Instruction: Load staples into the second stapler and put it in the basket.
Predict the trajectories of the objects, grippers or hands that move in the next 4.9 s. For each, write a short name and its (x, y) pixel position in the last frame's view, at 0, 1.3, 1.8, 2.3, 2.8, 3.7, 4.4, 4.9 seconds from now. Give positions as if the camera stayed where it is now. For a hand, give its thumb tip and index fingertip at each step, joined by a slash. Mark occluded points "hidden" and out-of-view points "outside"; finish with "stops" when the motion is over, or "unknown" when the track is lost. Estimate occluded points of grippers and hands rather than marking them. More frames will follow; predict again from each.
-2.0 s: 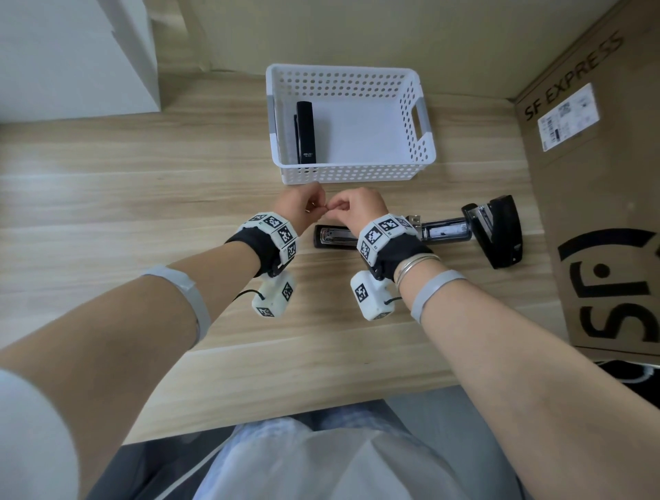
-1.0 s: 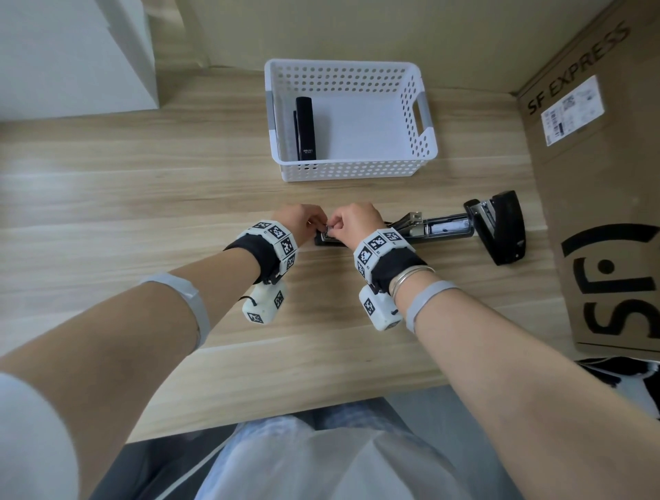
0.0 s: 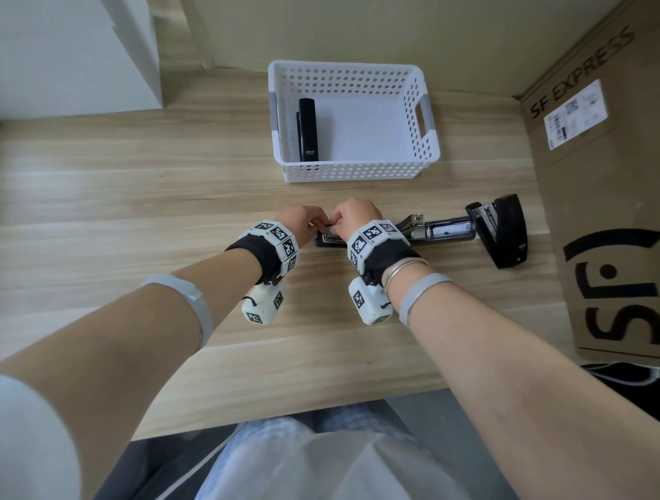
left hand: (306, 228)/(324, 223) (269, 229)/(274, 227) (264, 227)/(272, 224) (273, 227)/(275, 217) (325, 221)/(323, 210) (322, 225)/(325, 222) (312, 234)/(323, 225) (317, 236)/(328, 222)
right hand: (330, 227)/(328, 227) (350, 217)/(340, 217) (357, 218)/(340, 218) (357, 217)/(341, 216) (328, 222)/(328, 211) (341, 227)/(334, 223) (332, 232)/(328, 229) (365, 205)/(355, 205)

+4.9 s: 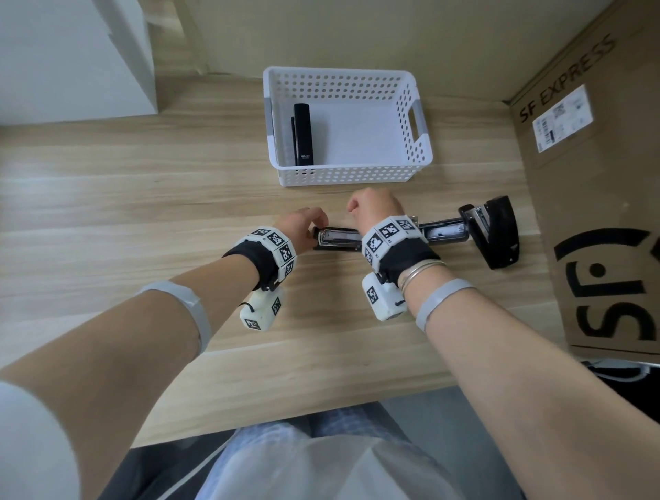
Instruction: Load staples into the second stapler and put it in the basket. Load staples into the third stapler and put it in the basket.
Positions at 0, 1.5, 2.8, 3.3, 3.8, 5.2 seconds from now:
dark grey stapler: (394, 235) (340, 232) (344, 117) (345, 127) stops
large black stapler: (493, 232) (493, 232) hidden hidden (487, 210) (386, 230)
left hand: (312, 240)/(323, 225) (320, 249)/(322, 224) (274, 112)/(281, 107) (282, 105)/(291, 105) (392, 171)/(400, 175) (338, 239)/(335, 229)
right hand: (360, 208)/(349, 209) (338, 252)/(339, 224) (335, 118)/(357, 116) (350, 96)/(372, 109) (481, 212)/(503, 195) (403, 236)/(397, 227)

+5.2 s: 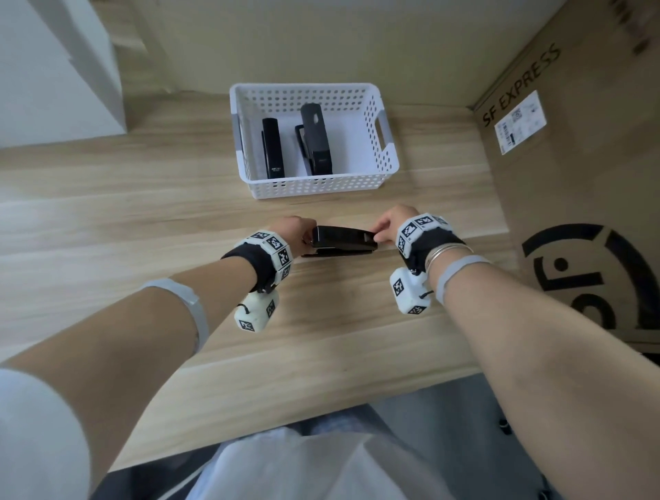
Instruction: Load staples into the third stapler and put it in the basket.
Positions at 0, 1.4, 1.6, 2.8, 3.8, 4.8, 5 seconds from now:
short staple strip: (257, 252) (257, 252) (257, 252) hidden hidden (281, 244) (281, 246)
left hand: (312, 247)/(309, 237) (246, 249)/(256, 249) (247, 244)/(252, 239) (272, 242)/(273, 237) (256, 241)/(264, 237) (271, 246)/(271, 242) (269, 247)/(268, 243)
right hand: (376, 241)/(371, 233) (329, 213)/(311, 219) (327, 210)/(308, 219) (290, 248)/(291, 244) (296, 235)/(292, 235) (286, 243)/(291, 241) (280, 238)/(289, 240)

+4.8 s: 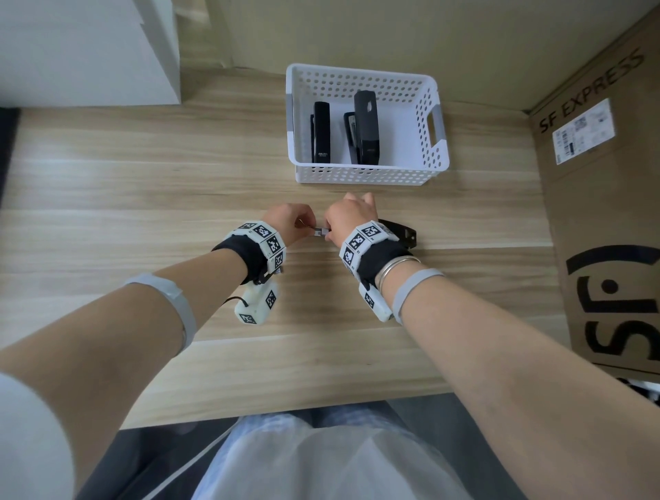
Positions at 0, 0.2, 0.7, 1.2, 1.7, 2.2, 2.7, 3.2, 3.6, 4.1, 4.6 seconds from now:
large black stapler: (384, 233) (384, 233) (384, 233) (384, 233) (384, 233) (384, 233) (384, 233) (384, 233) (384, 233) (384, 233) (355, 226)
short staple strip: (277, 270) (277, 270) (277, 270) (303, 237) (317, 232) hidden hidden hidden hidden hidden hidden
short staple strip: hidden hidden hidden hidden hidden hidden hidden hidden (309, 213) (311, 231) hidden
left hand: (310, 231)/(310, 227) (308, 231)/(307, 228) (274, 266)/(289, 258) (300, 237)/(298, 232) (304, 230)/(303, 222) (281, 232)/(285, 229) (267, 248)/(269, 247) (307, 223)/(311, 221) (306, 219)/(299, 214) (293, 226)/(296, 226) (304, 226)/(305, 233)
right hand: (325, 230)/(330, 229) (320, 224)/(328, 228) (341, 225)/(338, 225) (312, 223)/(316, 228) (322, 231)/(324, 230) (319, 224)/(325, 229) (336, 222)/(331, 225) (310, 223)/(317, 223) (309, 214)/(310, 212) (311, 229)/(320, 229) (363, 201)/(359, 206)

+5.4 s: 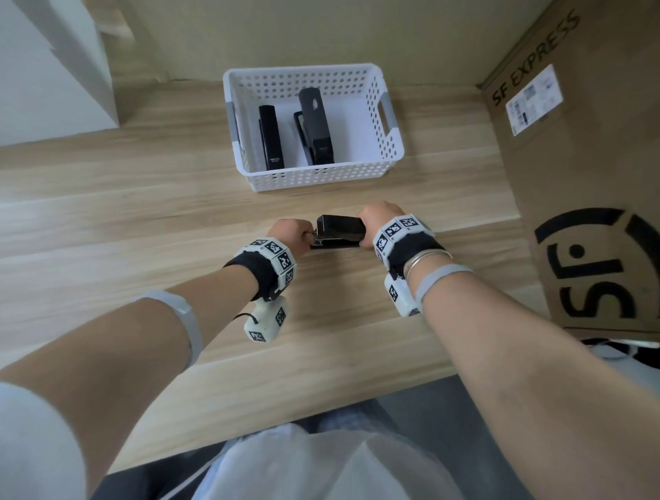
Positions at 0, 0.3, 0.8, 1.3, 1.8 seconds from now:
large black stapler: (342, 232) (339, 231) (348, 148) (351, 118) (347, 127)
left hand: (304, 232)/(306, 240) (304, 232)/(307, 237) (287, 124)/(287, 127) (230, 115)/(234, 115) (230, 112)/(239, 110)
right hand: (366, 241)/(365, 235) (349, 245)/(351, 232) (338, 147)/(349, 128) (341, 101)/(354, 110) (339, 109)/(360, 112)

